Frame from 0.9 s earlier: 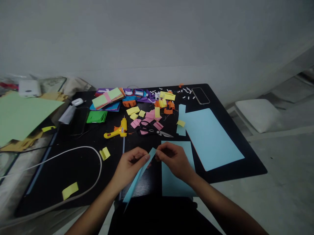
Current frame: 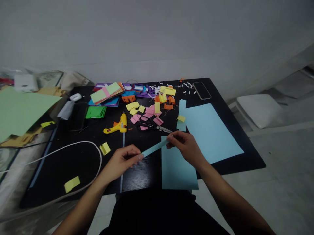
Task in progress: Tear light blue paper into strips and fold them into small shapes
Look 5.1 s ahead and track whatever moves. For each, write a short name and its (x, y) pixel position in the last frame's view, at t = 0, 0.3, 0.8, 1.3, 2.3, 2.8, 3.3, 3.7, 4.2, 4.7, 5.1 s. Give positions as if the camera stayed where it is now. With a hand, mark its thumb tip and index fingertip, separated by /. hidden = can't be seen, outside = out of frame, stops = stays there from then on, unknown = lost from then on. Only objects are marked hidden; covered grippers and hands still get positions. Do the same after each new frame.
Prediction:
folded light blue paper strip: (149, 151) (149, 151) (148, 151) (148, 151) (146, 154) (146, 155) (148, 154) (147, 146) (148, 143) (151, 142) (151, 142)
left hand: (143, 156)/(140, 159) (137, 151)/(136, 151) (142, 150)/(142, 148) (144, 148)/(145, 144) (143, 155)/(144, 155) (144, 152)/(143, 150) (145, 152)/(145, 152) (138, 145)/(138, 147) (137, 143)/(139, 140) (143, 148)/(148, 145) (144, 148)/(149, 145)
right hand: (166, 137)/(167, 139) (167, 149)/(166, 149) (152, 153)/(153, 159) (145, 150)/(147, 153) (144, 154)/(146, 157) (142, 155)/(145, 156) (150, 155)/(152, 157) (156, 146)/(151, 144) (155, 142)/(152, 143) (157, 143)/(155, 147) (157, 143)/(156, 148)

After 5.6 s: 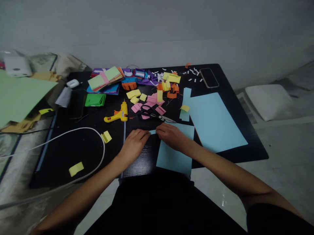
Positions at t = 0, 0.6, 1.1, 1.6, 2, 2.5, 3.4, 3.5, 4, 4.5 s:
smaller light blue paper sheet: (176, 151) (176, 151) (176, 151) (176, 151) (176, 151) (176, 151) (176, 151) (176, 151) (168, 150) (168, 150)
left hand: (146, 138)/(151, 135) (146, 139)/(151, 135) (145, 146)/(151, 135) (147, 144)/(151, 134) (156, 144)/(154, 131) (157, 144)/(152, 130) (141, 147)/(134, 134) (139, 147)/(131, 134) stops
right hand: (160, 132)/(158, 137) (162, 134)/(158, 138) (158, 140)/(152, 132) (163, 138)/(161, 129) (166, 137)/(165, 128) (167, 138)/(167, 127) (167, 138)/(167, 128) (167, 138)/(167, 127) (157, 141)/(152, 130) (162, 138)/(164, 129)

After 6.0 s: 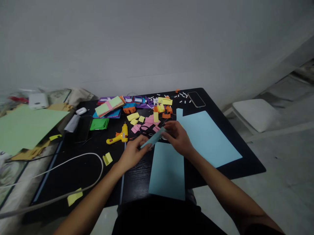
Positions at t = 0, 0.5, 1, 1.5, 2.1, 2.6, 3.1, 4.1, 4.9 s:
folded light blue paper strip: (154, 138) (148, 147) (154, 138) (149, 136) (146, 145) (149, 149) (150, 150) (146, 156) (144, 159)
left hand: (152, 144)/(150, 145) (150, 143)/(147, 138) (150, 147)/(149, 152) (147, 140)/(146, 147) (146, 142)/(145, 133) (146, 141)/(146, 140) (146, 141)/(146, 139) (148, 144)/(145, 144) (148, 147)/(146, 148)
right hand: (161, 133)/(164, 126) (148, 139)/(149, 137) (151, 135)/(152, 136) (158, 129)/(153, 134) (148, 140)/(148, 139) (147, 142)/(148, 138) (147, 140)/(148, 138) (148, 146)/(148, 143) (149, 148)/(148, 145)

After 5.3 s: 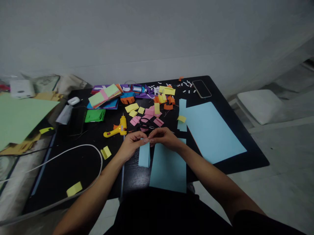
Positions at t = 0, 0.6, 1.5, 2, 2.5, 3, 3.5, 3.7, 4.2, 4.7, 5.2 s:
folded light blue paper strip: (144, 153) (143, 150) (143, 150) (138, 138) (143, 128) stops
left hand: (149, 139)/(147, 141) (148, 138)/(147, 140) (148, 139)/(147, 139) (137, 128)/(135, 127) (133, 126)/(132, 126) (135, 127)/(133, 126) (135, 127)/(134, 126) (134, 126)/(133, 126) (137, 127)/(135, 127) stops
right hand: (150, 142)/(149, 139) (149, 140)/(148, 137) (148, 142)/(148, 139) (142, 153)/(145, 147) (152, 130)/(154, 123) (154, 127)/(155, 126) (152, 128)/(156, 124) (150, 131)/(156, 123) (155, 129)/(157, 122) (153, 127)/(154, 129) (153, 126)/(154, 129)

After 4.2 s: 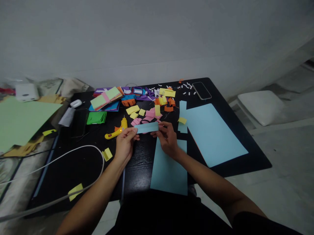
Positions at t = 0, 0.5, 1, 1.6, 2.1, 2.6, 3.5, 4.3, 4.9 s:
folded light blue paper strip: (147, 128) (145, 128) (146, 129) (148, 129) (151, 136) (148, 143) (146, 149) (150, 147) (148, 138)
left hand: (138, 129)/(136, 129) (136, 129)/(134, 128) (138, 129)/(136, 129) (140, 130)/(139, 130) (147, 137)/(144, 139) (149, 139)/(148, 141) (145, 136)/(144, 139) (147, 140)/(148, 132) (146, 136)/(142, 131)
right hand: (156, 130)/(158, 124) (154, 129)/(155, 131) (154, 128)/(155, 131) (156, 127)/(157, 128) (156, 126)/(157, 128) (153, 131)/(154, 133) (148, 138)/(150, 138) (151, 134)/(152, 135) (149, 137)/(152, 132)

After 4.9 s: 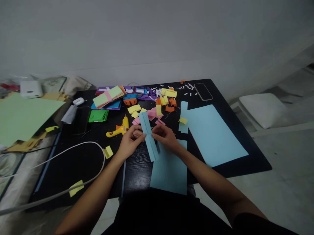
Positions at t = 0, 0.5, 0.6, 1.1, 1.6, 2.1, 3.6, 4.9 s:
folded light blue paper strip: (149, 136) (149, 133) (149, 133) (149, 133) (149, 134) (149, 135) (147, 131) (151, 148)
left hand: (147, 135)/(143, 130) (148, 136)/(146, 132) (148, 137)/(146, 132) (149, 136)/(146, 132) (148, 136)/(148, 133) (146, 135)/(145, 133) (139, 128)/(138, 128) (149, 135)/(147, 139)
right hand: (150, 136)/(153, 132) (149, 138)/(150, 132) (149, 138)/(150, 131) (150, 137)/(154, 129) (150, 136)/(150, 132) (148, 139)/(150, 126) (153, 131)/(154, 127) (149, 136)/(150, 136)

